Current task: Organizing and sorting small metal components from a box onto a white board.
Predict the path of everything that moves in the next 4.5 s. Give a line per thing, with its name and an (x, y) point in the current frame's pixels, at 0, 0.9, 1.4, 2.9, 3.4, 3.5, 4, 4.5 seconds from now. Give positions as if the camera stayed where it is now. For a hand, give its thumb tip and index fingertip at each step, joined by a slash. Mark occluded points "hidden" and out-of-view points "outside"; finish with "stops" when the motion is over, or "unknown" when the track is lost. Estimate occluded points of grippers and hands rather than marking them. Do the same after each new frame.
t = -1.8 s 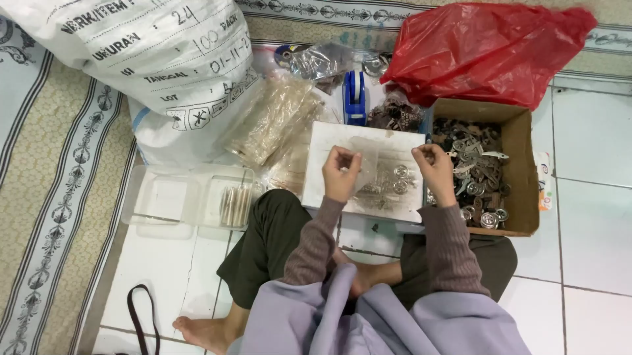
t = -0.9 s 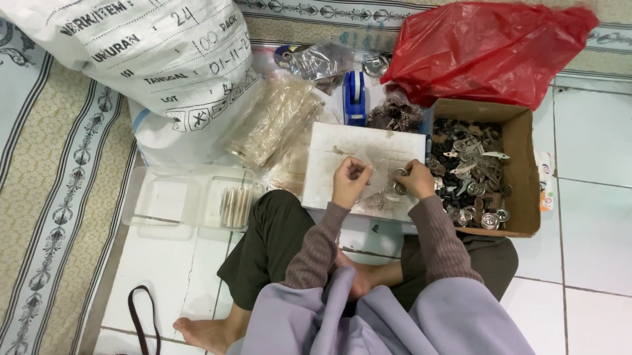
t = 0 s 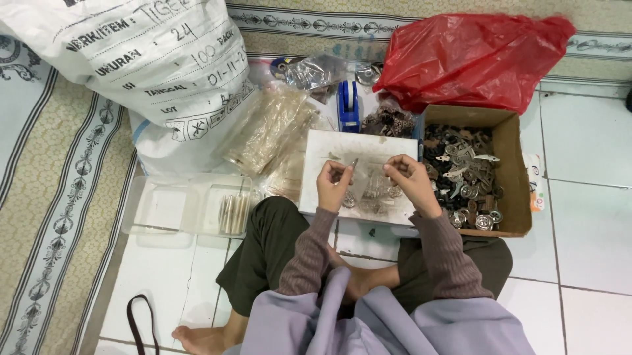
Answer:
clear plastic bag: (363, 183) (349, 173) (373, 184) (393, 159) (453, 136) (453, 135) (410, 155) (384, 166)
round silver metal buckle: (393, 191) (395, 195) (407, 173) hidden hidden hidden hidden hidden
left hand: (350, 169)/(346, 171) (343, 161)/(337, 165) (362, 173)/(357, 175) (368, 173)/(358, 161) (374, 178)/(375, 168) (369, 172)/(374, 160) (379, 186)/(374, 179) (370, 177)/(370, 174)
right hand: (384, 167)/(385, 166) (387, 201)/(398, 193) (400, 175)/(410, 172) (379, 175)/(370, 174) (431, 171)/(411, 152) (432, 170)/(410, 150) (421, 167)/(398, 159) (409, 175)/(394, 170)

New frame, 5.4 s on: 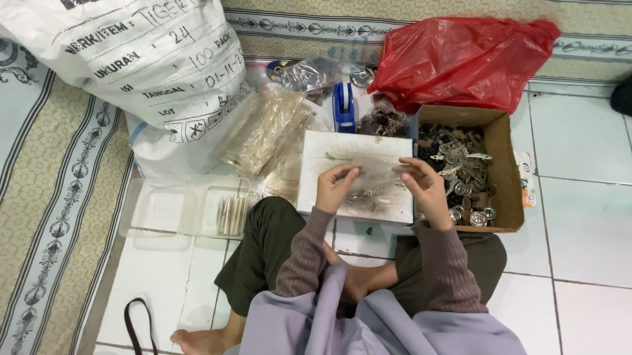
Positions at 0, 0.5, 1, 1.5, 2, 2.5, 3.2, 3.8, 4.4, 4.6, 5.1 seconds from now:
clear plastic bag: (375, 177) (374, 181) (367, 182) (368, 185) stops
left hand: (359, 171)/(361, 168) (357, 173)/(361, 170) (353, 174)/(353, 168) (344, 175)/(349, 184) (361, 181)/(350, 164) (355, 178)/(352, 173) (356, 183)/(353, 167) (353, 178)/(354, 174) (362, 183)/(359, 178) (365, 185)/(362, 184) (360, 184)/(358, 177)
right hand: (400, 175)/(399, 160) (400, 172)/(400, 168) (384, 179)/(387, 171) (399, 177)/(393, 179) (393, 176)/(386, 183) (383, 180)/(389, 162) (388, 177)/(387, 173) (390, 171)/(387, 172) (382, 176)/(381, 175) (375, 181)/(375, 176) (378, 182)/(379, 173)

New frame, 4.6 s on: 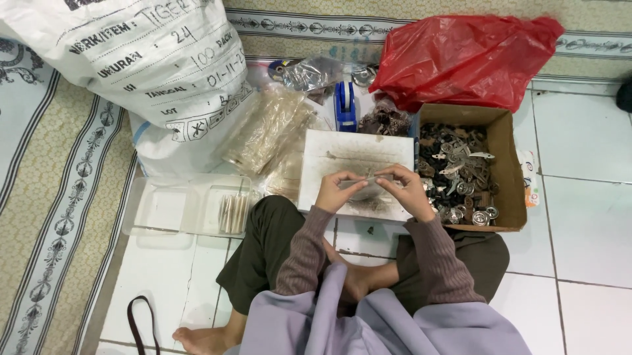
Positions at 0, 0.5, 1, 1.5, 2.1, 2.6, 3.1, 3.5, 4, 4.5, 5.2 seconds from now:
left hand: (366, 184)/(364, 182) (361, 182)/(360, 176) (352, 180)/(358, 175) (346, 178)/(351, 181) (359, 183)/(351, 167) (354, 178)/(355, 171) (360, 178)/(363, 179) (368, 178)/(369, 187) (376, 202)/(376, 184) (351, 181)/(366, 164) (360, 183)/(368, 187)
right hand: (377, 180)/(376, 174) (380, 180)/(380, 171) (384, 177)/(379, 172) (391, 179)/(383, 180) (386, 177)/(375, 180) (378, 176)/(377, 168) (386, 181)/(383, 183) (400, 181)/(398, 180) (396, 186)/(389, 178) (397, 186)/(383, 187) (407, 199)/(389, 169)

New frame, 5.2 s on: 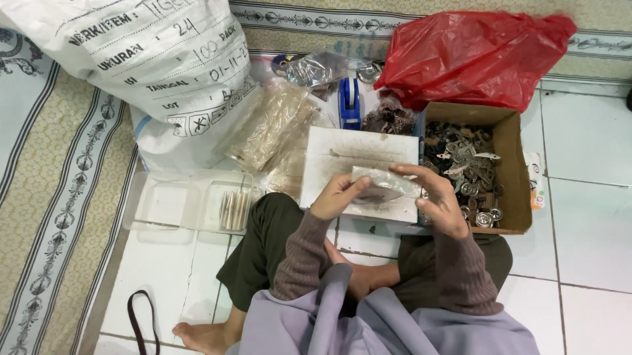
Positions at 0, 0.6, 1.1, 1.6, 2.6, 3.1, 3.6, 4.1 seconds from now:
clear plastic bag: (381, 185) (381, 191) (387, 193) (372, 201) (388, 185) (387, 181) (354, 181) (367, 173)
left hand: (363, 182)/(372, 186) (356, 178)/(371, 186) (380, 201)/(385, 192) (355, 175)/(369, 192) (382, 199)/(386, 186) (378, 182)/(379, 178) (341, 187)/(332, 175) (349, 182)/(340, 165)
right hand: (411, 199)/(393, 168) (407, 197)/(402, 177) (398, 186)/(395, 180) (396, 184)/(378, 186) (398, 170)/(400, 166) (408, 156)/(410, 153) (369, 178)/(368, 179) (358, 176)/(355, 164)

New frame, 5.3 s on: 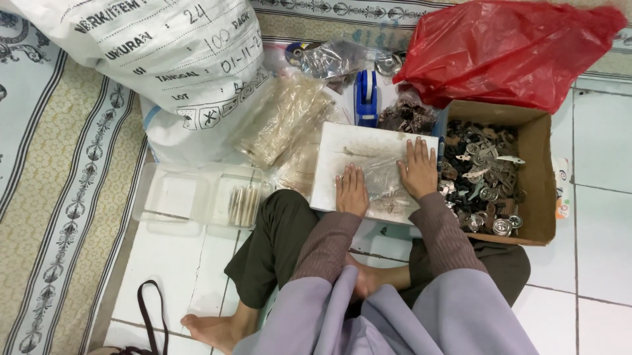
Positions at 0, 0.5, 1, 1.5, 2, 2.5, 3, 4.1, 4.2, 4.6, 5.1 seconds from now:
left hand: (364, 185)/(359, 167) (367, 188)/(362, 169) (368, 183)/(361, 166) (367, 183)/(361, 165) (369, 183)/(361, 165) (371, 185)/(361, 166) (386, 191)/(369, 185) (367, 161)/(369, 162) (367, 164)/(368, 166) (369, 164)/(374, 153) (381, 172)/(375, 169)
right hand: (398, 160)/(408, 140) (356, 191)/(358, 167) (387, 165)/(395, 146) (418, 154)/(429, 139) (417, 173)/(436, 165) (413, 170)/(428, 166) (407, 153)/(411, 147) (414, 167)/(412, 167) (415, 170)/(413, 171) (420, 167)/(412, 172) (421, 174)/(414, 171)

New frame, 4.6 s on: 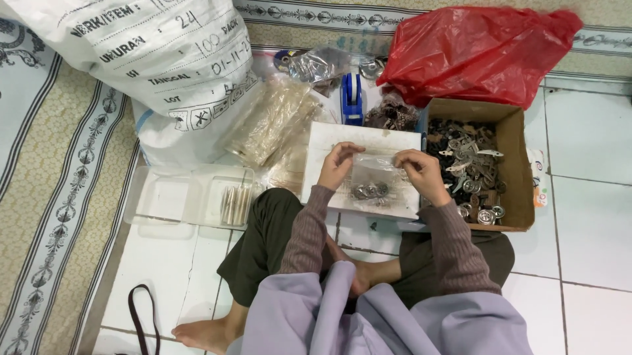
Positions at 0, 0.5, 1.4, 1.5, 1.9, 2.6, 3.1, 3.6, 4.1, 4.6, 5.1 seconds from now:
left hand: (354, 159)/(359, 148) (366, 167)/(360, 164) (357, 168)/(358, 164) (356, 166)/(359, 163) (355, 169)/(360, 171) (362, 173)/(351, 169) (360, 176)/(360, 168) (355, 179)/(360, 180) (361, 182)/(358, 175) (368, 188)/(370, 169) (364, 172)/(376, 175)
right hand: (403, 159)/(395, 165) (404, 166)/(396, 163) (401, 166)/(398, 163) (403, 164)/(396, 161) (405, 165)/(396, 165) (397, 168)/(399, 155) (396, 172)/(392, 167) (396, 177)/(390, 181) (382, 179)/(390, 181) (378, 187)/(378, 185) (393, 179)/(395, 177)

